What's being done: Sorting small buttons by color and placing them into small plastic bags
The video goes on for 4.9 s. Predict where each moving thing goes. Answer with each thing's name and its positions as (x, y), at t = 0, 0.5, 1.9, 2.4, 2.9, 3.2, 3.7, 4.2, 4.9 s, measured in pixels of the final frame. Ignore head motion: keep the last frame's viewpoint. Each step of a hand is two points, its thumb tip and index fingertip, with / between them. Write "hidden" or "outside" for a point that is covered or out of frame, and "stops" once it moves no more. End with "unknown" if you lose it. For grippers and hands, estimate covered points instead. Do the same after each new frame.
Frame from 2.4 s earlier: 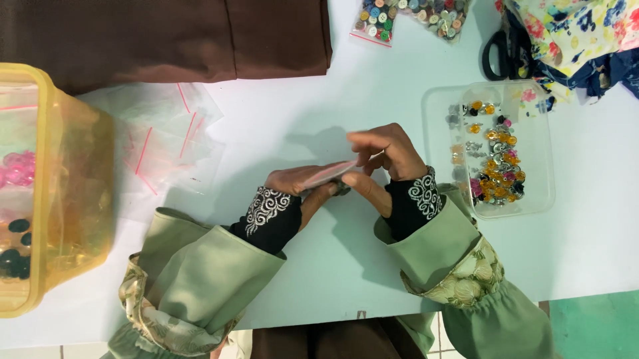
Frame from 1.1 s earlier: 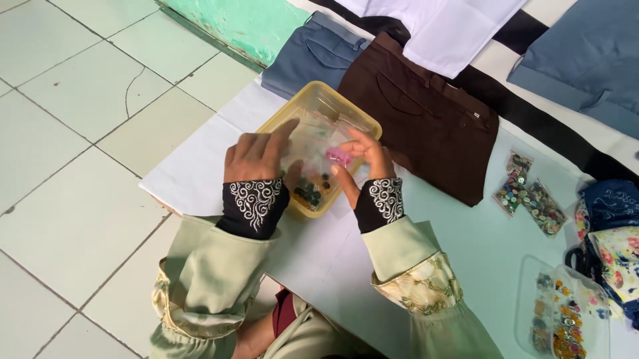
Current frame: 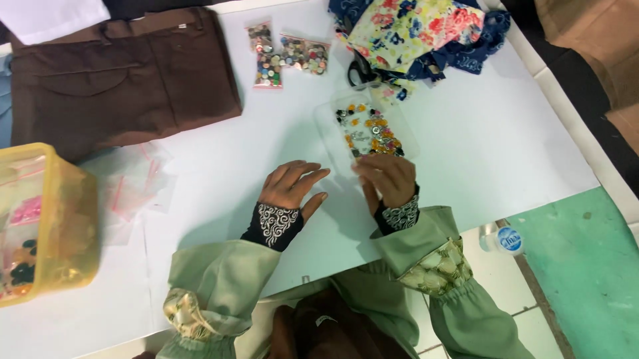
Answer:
left hand: (323, 190)/(325, 171) (380, 146)/(385, 144) (373, 158)/(375, 136) (368, 164)/(379, 147) (359, 176)/(367, 157) (376, 173)/(372, 161) (369, 177)/(372, 169) (353, 165)/(356, 159) (346, 140)/(347, 131)
right hand: (357, 177)/(352, 169) (414, 144)/(411, 131) (409, 144)/(401, 131) (409, 146)/(403, 132) (410, 151)/(404, 137) (411, 154)/(406, 140) (405, 160)/(402, 148) (396, 151)/(390, 143) (368, 166)/(363, 161)

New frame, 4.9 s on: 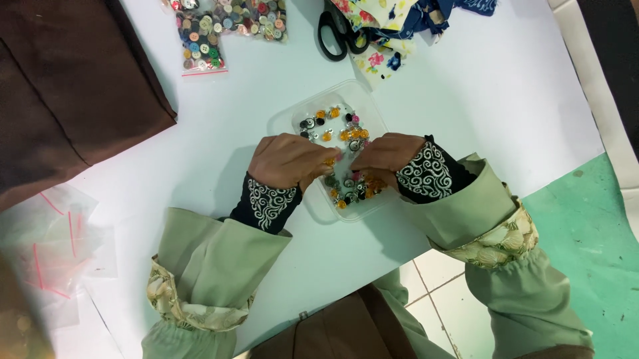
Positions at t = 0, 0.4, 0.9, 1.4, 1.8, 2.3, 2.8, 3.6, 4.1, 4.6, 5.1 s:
bunch of orange buttons: hidden (338, 165) (222, 201) (204, 211) (205, 213) (202, 218) hidden hidden (222, 207) hidden hidden
left hand: (330, 153)/(330, 139) (343, 160)/(341, 148) (230, 197)/(223, 192) (203, 201)/(198, 200) (206, 215)/(190, 193) (209, 223)/(197, 196) (347, 159)/(352, 155) (348, 134)/(361, 126) (335, 147)/(354, 141) (343, 131)/(352, 131) (331, 146)/(336, 151)
right hand: (359, 174)/(352, 169) (354, 176)/(353, 169) (372, 162)/(366, 158) (232, 209)/(224, 208) (224, 213)/(211, 195) (230, 224)/(222, 210) (385, 187)/(377, 170) (387, 162)/(374, 155) (390, 154)/(374, 141) (379, 164)/(363, 159) (384, 155)/(374, 151)

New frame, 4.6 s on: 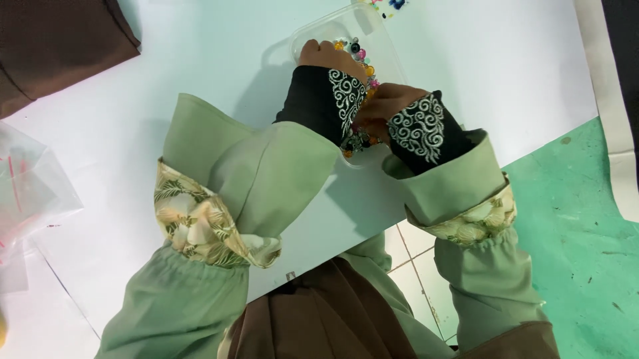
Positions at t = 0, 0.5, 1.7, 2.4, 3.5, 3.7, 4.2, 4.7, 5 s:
left hand: (335, 84)/(344, 85) (324, 91)/(330, 98) (158, 143)/(161, 132) (148, 138)/(158, 125) (356, 82)/(351, 77) (349, 73)/(344, 70) (343, 91)/(344, 92) (296, 88)/(306, 81) (257, 109)/(274, 105)
right hand: (371, 123)/(355, 117) (381, 106)/(371, 101) (208, 145)/(192, 138) (206, 146)/(190, 138) (372, 66)/(361, 57) (365, 71)/(359, 60) (366, 65)/(355, 56) (370, 92)/(363, 78) (369, 91)/(365, 98)

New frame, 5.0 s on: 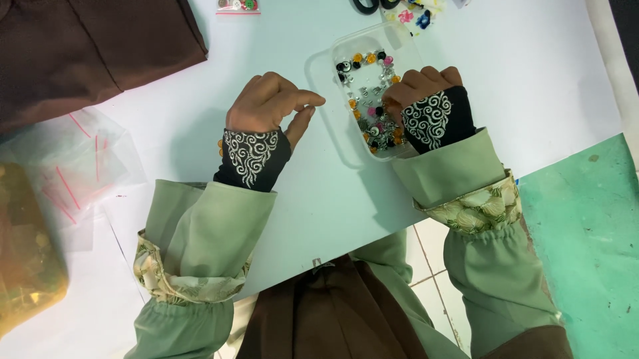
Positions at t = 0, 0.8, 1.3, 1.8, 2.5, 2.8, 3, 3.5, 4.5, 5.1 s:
bunch of orange buttons: (221, 148) (221, 148) (227, 141) (232, 143) (230, 147) (240, 144) (240, 144) (250, 145) (246, 150) (238, 155)
left hand: (304, 103)/(319, 99) (213, 132)/(212, 121) (211, 126)/(214, 117) (208, 126)/(211, 117) (207, 127)/(212, 117) (208, 128)/(208, 116) (232, 152)/(213, 121) (236, 146)/(231, 123) (232, 142)/(228, 129) (147, 221)/(80, 193)
right hand: (397, 101)/(393, 107) (257, 134)/(254, 127) (264, 123)/(255, 115) (260, 128)/(250, 119) (246, 137)/(238, 133) (249, 143)/(238, 128) (271, 123)/(255, 114) (259, 129)/(254, 127) (262, 137)/(253, 134) (203, 174)/(183, 155)

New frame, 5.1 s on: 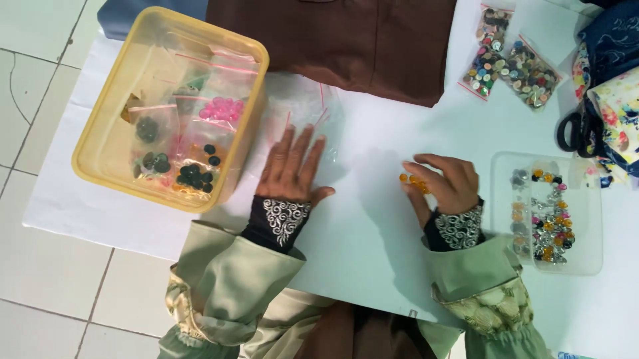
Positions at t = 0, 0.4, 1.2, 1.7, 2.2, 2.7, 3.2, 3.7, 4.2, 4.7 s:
clear zip bag with red seal: (312, 138) (311, 134) (438, 159) (449, 169) (456, 171) (452, 178) (460, 172) (459, 176) (465, 176) (463, 179)
left hand: (342, 189)/(327, 141) (322, 178)/(289, 135) (434, 149)/(436, 139) (435, 163)/(430, 160) (443, 170)/(442, 170) (439, 181)/(434, 169) (442, 183)/(439, 172) (443, 183)/(443, 174) (446, 176)/(453, 175) (448, 180)/(446, 173)
right hand: (402, 183)/(405, 161) (330, 151)/(334, 139) (430, 178)/(418, 171) (442, 176)/(449, 166) (451, 174)/(453, 170) (450, 177)/(453, 176) (450, 176)/(458, 172) (452, 174)/(456, 172) (460, 170)/(461, 181) (444, 181)/(456, 177)

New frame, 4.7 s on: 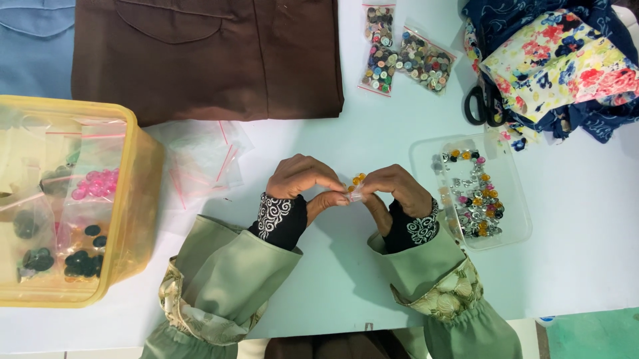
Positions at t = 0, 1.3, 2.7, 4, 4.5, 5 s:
clear zip bag with red seal: (354, 193) (326, 166) (318, 195) (326, 196) (311, 178) (311, 182)
left hand: (347, 195)/(341, 190) (311, 160)/(305, 133) (328, 176)/(322, 180) (345, 205)/(338, 190) (335, 185)/(324, 170) (335, 185)/(325, 170)
right hand: (351, 192)/(360, 187) (352, 200)/(345, 186) (325, 224)/(320, 204) (341, 197)/(340, 187) (333, 192)/(333, 174) (329, 194)/(329, 190)

